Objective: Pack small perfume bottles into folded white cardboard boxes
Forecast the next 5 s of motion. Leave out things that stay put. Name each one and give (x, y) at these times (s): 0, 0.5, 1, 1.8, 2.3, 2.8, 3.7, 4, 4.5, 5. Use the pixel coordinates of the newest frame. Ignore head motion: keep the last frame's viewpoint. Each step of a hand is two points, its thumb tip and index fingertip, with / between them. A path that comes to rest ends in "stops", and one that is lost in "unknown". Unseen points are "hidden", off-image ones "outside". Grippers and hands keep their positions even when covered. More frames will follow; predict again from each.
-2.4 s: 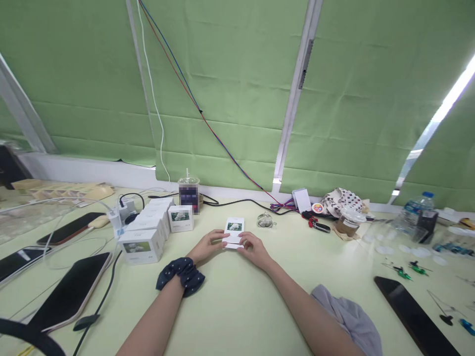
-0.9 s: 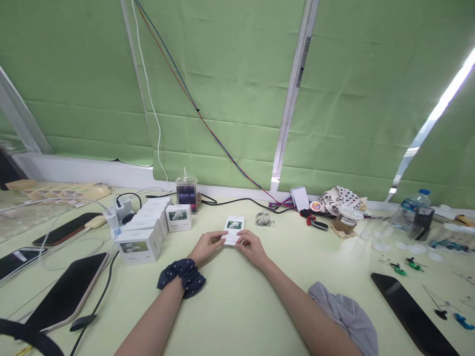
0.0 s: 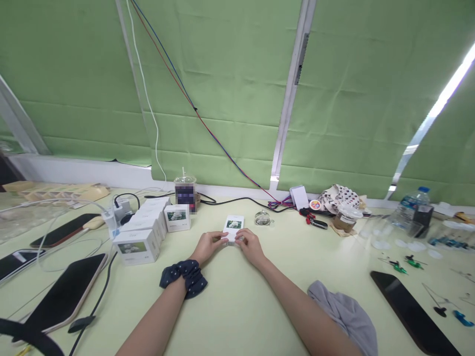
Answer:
white perfume box with flower picture: (233, 229) (233, 229) (232, 229) (230, 230) (230, 231) (229, 232) (227, 228) (222, 228) (221, 222) (217, 223)
plain white cardboard insert: (299, 198) (299, 198) (299, 198) (294, 194) (293, 194) (290, 193) (247, 229) (244, 234) (237, 240) (238, 236)
left hand: (229, 239)/(229, 236) (230, 241)/(229, 235) (229, 242)/(227, 236) (221, 250)/(220, 224) unknown
right hand: (238, 241)/(235, 241) (237, 241)/(234, 241) (249, 225)/(246, 227) (287, 202)/(294, 197) (289, 197)/(299, 190) (286, 194)/(297, 189) (247, 237)/(254, 221) (245, 243)/(249, 226) (239, 253)/(240, 234) (237, 250)/(246, 227)

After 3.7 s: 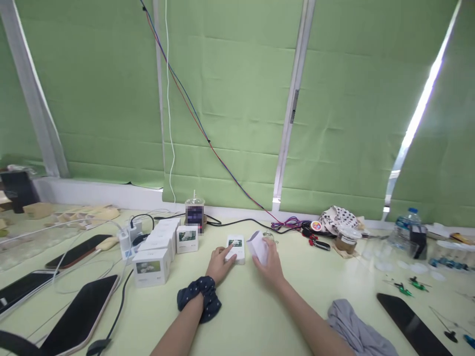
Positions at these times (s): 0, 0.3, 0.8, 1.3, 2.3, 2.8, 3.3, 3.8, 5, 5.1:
white perfume box with flower picture: (235, 248) (231, 249) (232, 242) (228, 243) (233, 245) (233, 248) (229, 266) (237, 257) (242, 286) (241, 283)
plain white cardboard insert: (258, 247) (255, 252) (248, 258) (249, 254) (267, 249) (267, 246) (272, 242) (272, 244) (261, 243) (262, 244)
left hand: (233, 255)/(232, 246) (224, 252)/(228, 248) (239, 258)/(240, 243) (234, 253)/(234, 240) (237, 254)/(234, 244) (231, 259)/(227, 248) (218, 244)/(219, 251) (230, 247)/(227, 252) (241, 275)/(248, 259) (241, 271)/(243, 256)
right hand: (257, 256)/(262, 240) (254, 263)/(258, 246) (248, 273)/(249, 254) (248, 270)/(255, 247) (254, 256)/(255, 251) (255, 254)/(256, 252) (261, 249)/(260, 250) (261, 250)/(259, 248) (257, 254)/(251, 254) (256, 254)/(253, 254)

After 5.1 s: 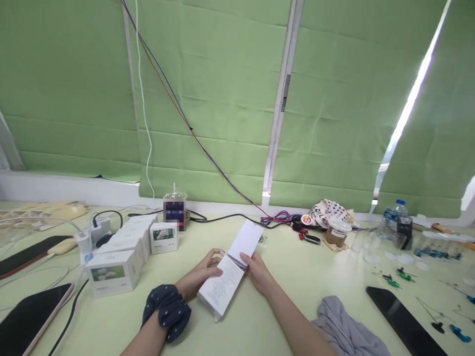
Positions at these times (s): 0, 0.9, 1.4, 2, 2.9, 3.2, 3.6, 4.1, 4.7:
white perfume box with flower picture: (221, 287) (223, 282) (226, 273) (231, 270) (229, 269) (230, 268) (231, 262) (224, 254) (214, 251)
plain white cardboard insert: (246, 242) (245, 242) (246, 236) (238, 241) (231, 248) (231, 249) hidden hidden hidden
left hand: (221, 274)/(226, 256) (226, 266)/(225, 252) (225, 262)/(222, 245) (229, 264)/(225, 238) (226, 264)/(230, 255) (226, 264)/(229, 256) (226, 263)/(224, 243) (217, 259)/(209, 234) (207, 252)/(198, 233)
right hand: (240, 253)/(237, 253) (240, 258)/(242, 247) (245, 248)/(245, 243) (247, 253)/(252, 234) (239, 260)/(235, 250) (240, 262)/(239, 244) (264, 249)/(268, 238) (258, 245)/(268, 231) (251, 244)/(252, 232)

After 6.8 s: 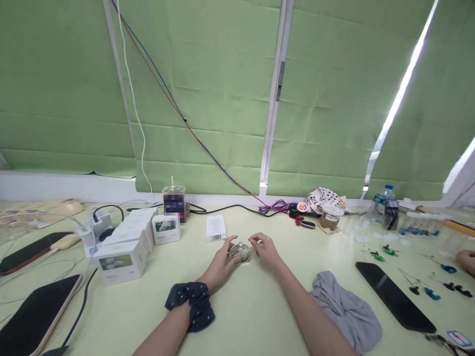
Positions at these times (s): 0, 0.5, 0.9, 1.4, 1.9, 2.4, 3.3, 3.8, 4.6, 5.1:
small clear perfume cap: hidden hidden hidden hidden hidden (271, 264) (245, 235) (240, 239) stops
right hand: (251, 240)/(249, 243) (243, 245)/(245, 240) (243, 246)/(244, 242) (242, 247)/(243, 243) (279, 282)/(269, 261) (274, 278)/(271, 266) (241, 247)/(242, 241) (242, 255)/(245, 247) (240, 256)/(244, 249) (240, 251)/(245, 245)

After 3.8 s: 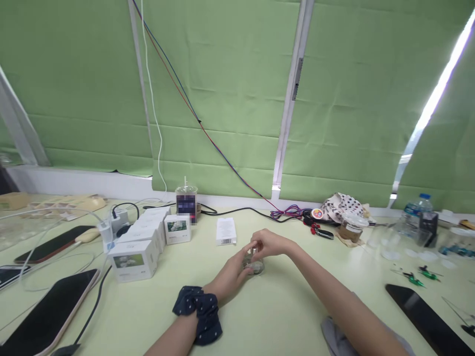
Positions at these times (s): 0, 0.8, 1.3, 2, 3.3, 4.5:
white perfume box with flower picture: (226, 231) (226, 231) (226, 231) (226, 231) (228, 238) (229, 245)
left hand: (251, 269)/(255, 243) (250, 270)/(256, 246) (251, 269)/(257, 246) (246, 262)/(243, 233) (222, 246)/(221, 240) (226, 244)/(218, 231)

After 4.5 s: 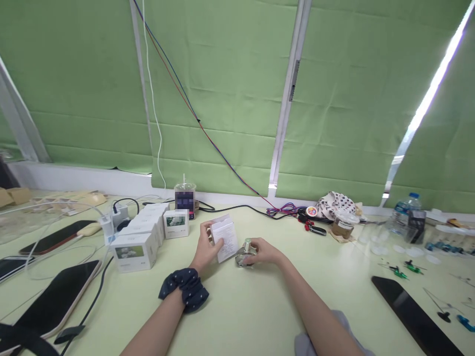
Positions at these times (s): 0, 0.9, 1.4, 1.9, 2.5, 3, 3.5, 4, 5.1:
white perfume box with flower picture: (225, 239) (234, 242) (236, 248) (234, 249) (232, 247) (232, 246) (237, 247) stops
round glass perfume bottle: (244, 257) (247, 257) (251, 256) (249, 256) (253, 253) (254, 251) (260, 226) (242, 232) (239, 236)
small clear perfume cap: (247, 243) (249, 243) (251, 245) (253, 246) (257, 238) (257, 238) (269, 220) (255, 223) (243, 228)
left hand: (222, 239)/(214, 226) (226, 236)/(223, 219) (234, 251)/(236, 237) (235, 251)/(232, 224) (233, 242)/(222, 229) (230, 241)/(228, 232) (232, 249)/(238, 243) (235, 251)/(242, 245) (226, 253)/(239, 243)
right hand: (244, 264)/(245, 256) (244, 263)/(238, 250) (244, 263)/(241, 255) (244, 260)/(244, 254) (255, 252)/(253, 245) (254, 252)/(253, 246) (260, 225)/(262, 221) (245, 235)/(244, 226) (238, 239)/(240, 231)

